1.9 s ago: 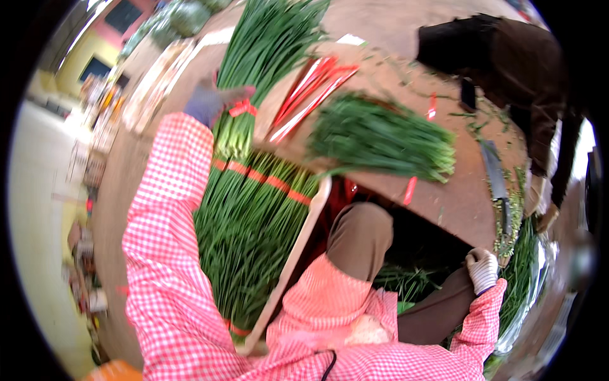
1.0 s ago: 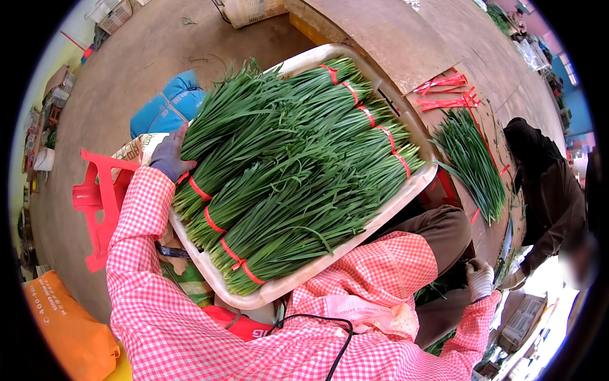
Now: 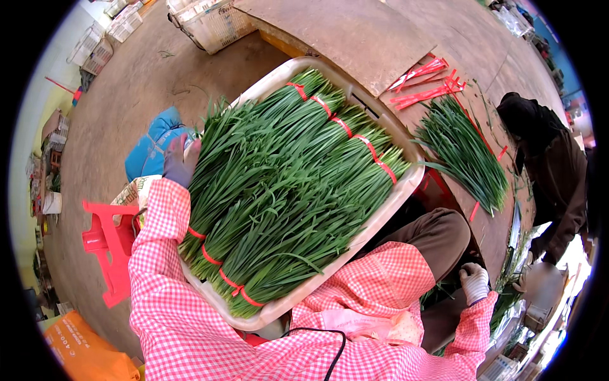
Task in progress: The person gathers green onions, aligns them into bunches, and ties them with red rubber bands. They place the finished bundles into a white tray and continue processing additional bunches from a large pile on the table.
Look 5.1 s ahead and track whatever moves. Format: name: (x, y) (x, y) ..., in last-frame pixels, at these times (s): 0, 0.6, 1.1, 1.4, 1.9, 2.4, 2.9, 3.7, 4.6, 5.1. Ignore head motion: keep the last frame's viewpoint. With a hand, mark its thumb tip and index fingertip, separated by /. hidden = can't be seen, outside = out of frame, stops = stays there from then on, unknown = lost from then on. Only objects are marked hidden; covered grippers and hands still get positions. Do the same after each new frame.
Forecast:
left hand: (200, 144)/(184, 134) (215, 110)/(212, 107) (225, 87)/(222, 87) (229, 101)/(228, 100) (180, 87)/(179, 88) (240, 139)/(226, 123) (240, 134)/(228, 118) (268, 187)/(257, 160) (286, 211)/(284, 203) (281, 203)/(282, 202)
right hand: (462, 271)/(463, 268) (462, 277)/(463, 274) (459, 281)/(460, 277) (460, 281)/(461, 277) (462, 283)/(462, 280) (456, 279)/(456, 274) (456, 285)/(457, 282) (453, 289)/(454, 285) stops

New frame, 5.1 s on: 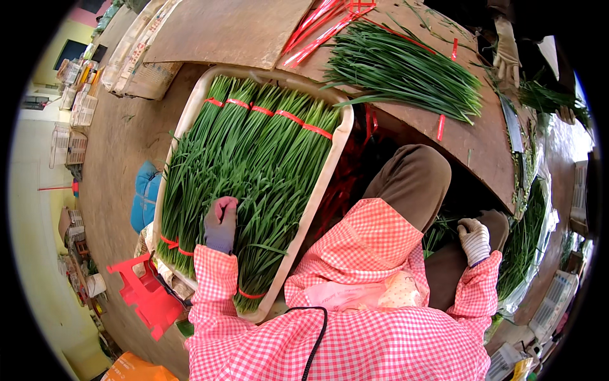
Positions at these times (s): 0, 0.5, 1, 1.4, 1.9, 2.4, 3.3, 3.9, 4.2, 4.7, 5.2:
left hand: (232, 204)/(234, 203) (264, 179)/(253, 164) (251, 159)/(253, 160) (248, 163)/(248, 161) (266, 163)/(266, 161) (303, 146)/(296, 118) (288, 104)/(286, 97) (286, 98)/(284, 94) (291, 104)/(290, 96) (278, 93)/(276, 92) (457, 231)/(465, 198)
right hand: (461, 227)/(461, 222) (460, 227)/(461, 222) (459, 226)/(460, 221) (459, 227)/(459, 222) (456, 226)/(456, 221) (456, 227)/(456, 222) (454, 228)/(454, 224) (453, 228)/(454, 223) (452, 227)/(453, 223) (452, 227)/(451, 223) (469, 244)/(468, 240)

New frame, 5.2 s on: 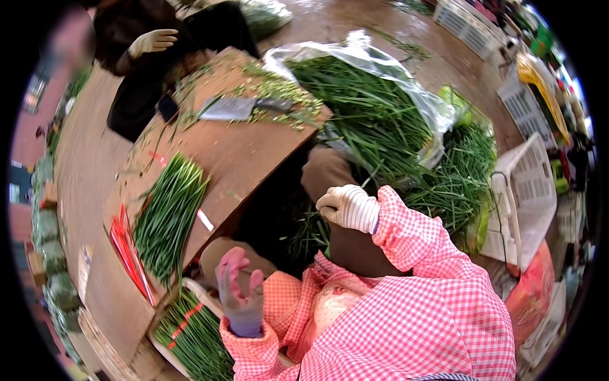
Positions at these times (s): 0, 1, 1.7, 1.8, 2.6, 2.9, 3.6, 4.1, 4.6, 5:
untied bunch of green onions: (366, 152) (366, 152) (347, 150) (344, 151) (355, 146) (349, 150) (399, 124) (395, 124) (379, 120) (345, 153)
left hand: (265, 274)/(240, 254) (367, 188)/(362, 185) (347, 178)/(344, 176) (347, 178)/(344, 176) (331, 154)/(329, 153) (328, 165)/(327, 165) (376, 146)/(343, 123) (357, 84)/(366, 96) (336, 94)/(351, 101) (333, 142)/(320, 130)
right hand: (324, 211)/(322, 208) (387, 171)/(394, 163) (350, 179)/(354, 161) (348, 180)/(352, 164) (363, 174)/(365, 164) (347, 171)/(353, 156) (397, 152)/(399, 136) (389, 148)/(386, 135) (386, 131)/(385, 126) (364, 153)/(363, 146)

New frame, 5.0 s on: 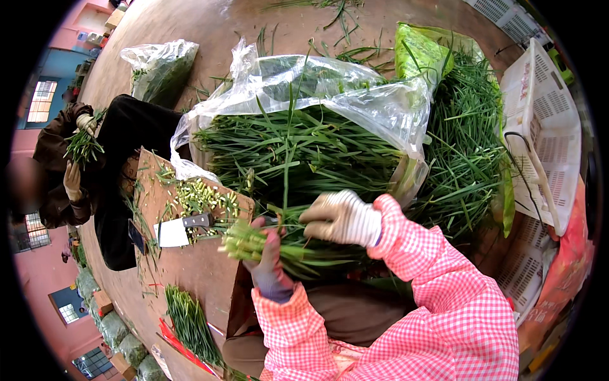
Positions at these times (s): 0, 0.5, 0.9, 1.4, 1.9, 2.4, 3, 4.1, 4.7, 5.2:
untied bunch of green onions: (285, 251) (296, 279) (294, 278) (307, 280) (261, 333) (241, 342) (154, 372) (115, 343) (135, 332) outside
left hand: (272, 235)/(256, 220) (280, 278)/(262, 258) (282, 276)/(264, 256) (284, 284)/(262, 259) (183, 366)/(168, 328) (192, 353)/(161, 312) outside/(299, 325) (129, 331)/(112, 317) (135, 325)/(124, 315) outside
right hand: (313, 227)/(310, 215) (277, 232)/(284, 211) (281, 214)/(283, 210) (337, 163)/(334, 160) (471, 146)/(467, 142) (299, 334)/(257, 271) (144, 334)/(124, 285) (180, 323)/(138, 286) (223, 312)/(196, 287) (286, 307)/(291, 299)

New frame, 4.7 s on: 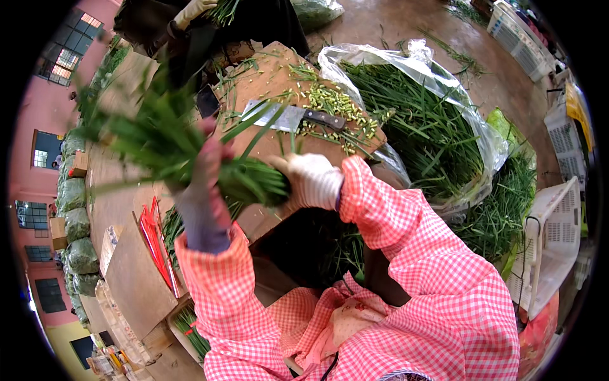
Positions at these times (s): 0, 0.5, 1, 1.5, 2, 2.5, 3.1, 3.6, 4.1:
untied bunch of green onions: (186, 157) (243, 324) (253, 321) (248, 316) (248, 319) (244, 320) (250, 323) (250, 334) (251, 333)
left hand: (209, 143)/(191, 128) (199, 338)/(205, 334) (230, 353)/(223, 344) (228, 345)/(216, 336) (227, 347)/(219, 340) (219, 349)/(214, 338) (207, 330)/(215, 321) (214, 343)/(215, 338) (216, 339)/(218, 336)
right hand: (286, 212)/(276, 170) (328, 248)/(335, 243) (291, 269)/(287, 264) (303, 268)/(301, 249) (324, 244)/(326, 237) (331, 234)/(335, 230) (289, 275)/(289, 274) (299, 269)/(305, 265) (267, 281)/(266, 278)

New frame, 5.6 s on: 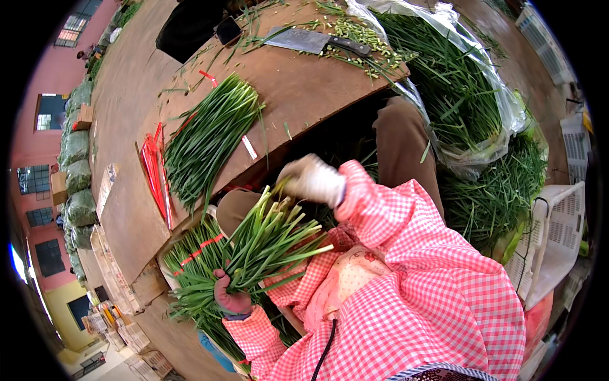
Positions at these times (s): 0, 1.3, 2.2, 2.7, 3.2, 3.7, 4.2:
untied bunch of green onions: (249, 257) (245, 253) (245, 246) (249, 241) (233, 245) (236, 241) (239, 237)
left hand: (224, 280)/(217, 271) (227, 271)/(223, 260) (224, 262)/(219, 251) (218, 267)/(214, 254) stops
right hand: (284, 185)/(284, 184) (298, 176)/(299, 170) (265, 197)/(257, 184) (321, 151)/(319, 149) (297, 196)/(287, 170) (285, 214)/(283, 206) (285, 216)/(284, 194)

